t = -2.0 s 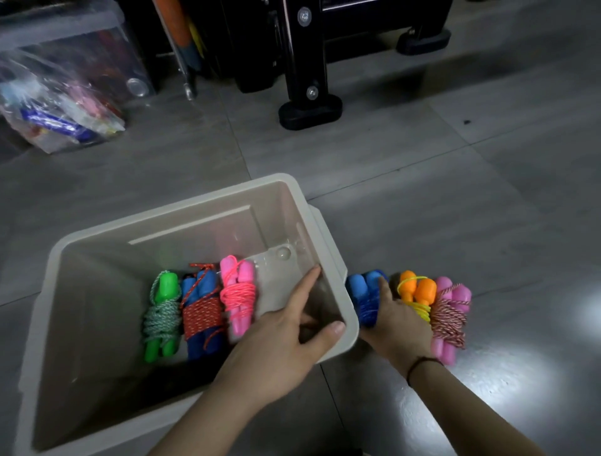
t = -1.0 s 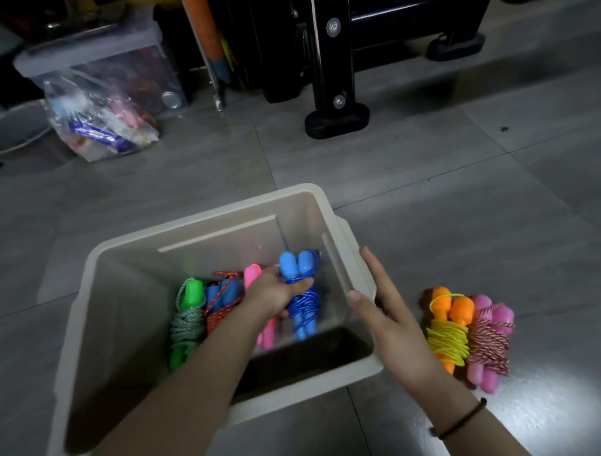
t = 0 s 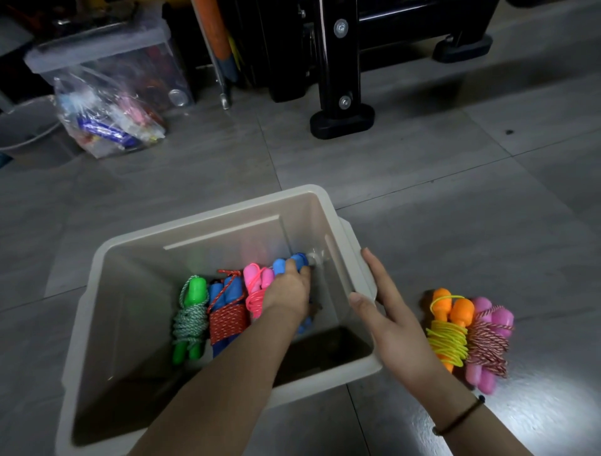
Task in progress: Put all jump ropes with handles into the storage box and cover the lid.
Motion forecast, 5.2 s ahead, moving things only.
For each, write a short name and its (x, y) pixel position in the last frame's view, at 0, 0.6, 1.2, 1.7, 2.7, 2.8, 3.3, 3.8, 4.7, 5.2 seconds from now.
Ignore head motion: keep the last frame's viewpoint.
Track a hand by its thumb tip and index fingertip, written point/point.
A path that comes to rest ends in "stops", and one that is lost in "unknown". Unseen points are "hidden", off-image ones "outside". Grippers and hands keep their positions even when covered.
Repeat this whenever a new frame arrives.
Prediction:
blue jump rope with blue cord: (296, 287) (140, 379) stops
orange jump rope with yellow cord: (449, 333) (449, 334) (456, 239) (263, 278) (242, 356) (242, 357) (231, 366) (229, 371) outside outside
pink jump rope with red-white striped cord: (488, 344) (496, 322) (499, 217) (300, 263) (273, 344) (276, 345) (281, 348) outside stops
beige plastic storage box: (221, 318) (221, 318) (221, 318) (221, 318) (221, 318) (221, 318) (221, 318) (221, 318) (160, 391) outside
left hand: (309, 305)/(303, 268) (335, 284)/(333, 250) (329, 260)/(332, 241) (270, 249)/(297, 230) (219, 366)/(235, 338) (216, 363)/(239, 334) (219, 383)/(240, 344) (228, 378)/(247, 343) outside outside
right hand: (350, 295)/(364, 247) (425, 331)/(477, 299) (418, 250)/(463, 209) (276, 299)/(283, 223) (303, 345)/(280, 324) (306, 346)/(287, 323) (287, 346)/(287, 331) (277, 322)/(286, 301) outside/(216, 412) outside

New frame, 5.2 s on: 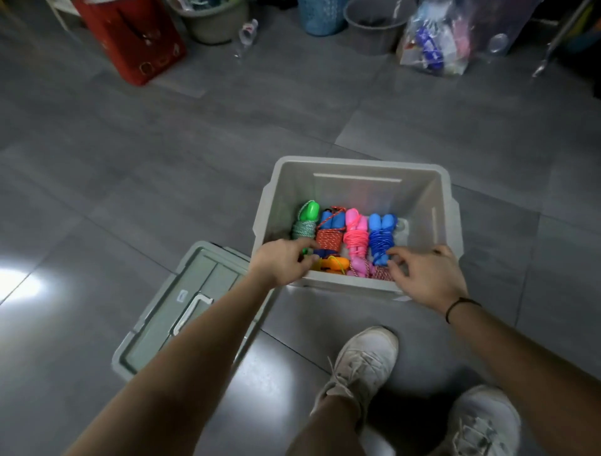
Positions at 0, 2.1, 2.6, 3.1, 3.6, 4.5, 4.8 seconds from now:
beige plastic storage box: (357, 228) (365, 270) stops
pale green lid with white handle: (193, 315) (207, 329) (204, 329) (200, 328) (116, 243) (338, 176) (358, 207)
left hand: (316, 254)/(316, 242) (207, 317)/(189, 313) unknown

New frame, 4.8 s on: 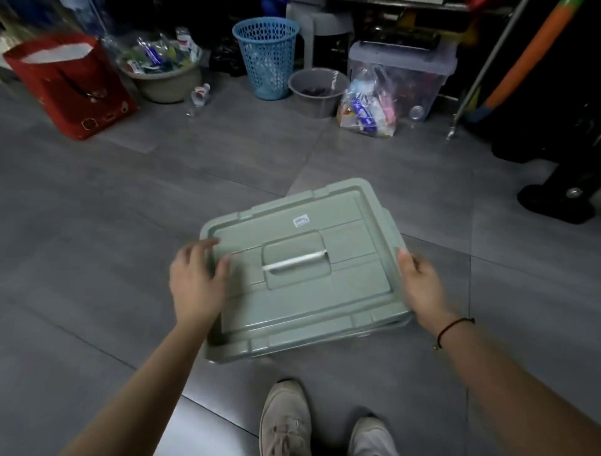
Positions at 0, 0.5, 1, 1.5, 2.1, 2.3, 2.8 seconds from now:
pale green lid with white handle: (302, 267) (304, 277) (305, 277) (303, 280) (306, 277) stops
left hand: (227, 255)/(216, 241) (217, 264)/(189, 246) (279, 242)/(260, 216) (253, 253)/(244, 228) (219, 253)/(184, 278) (220, 258)/(207, 284) (208, 268)/(200, 283)
right hand: (402, 246)/(395, 268) (382, 253)/(397, 233) (323, 242)/(337, 215) (359, 241)/(369, 217) (378, 234)/(391, 247) (382, 234)/(375, 260) (392, 249)/(392, 271)

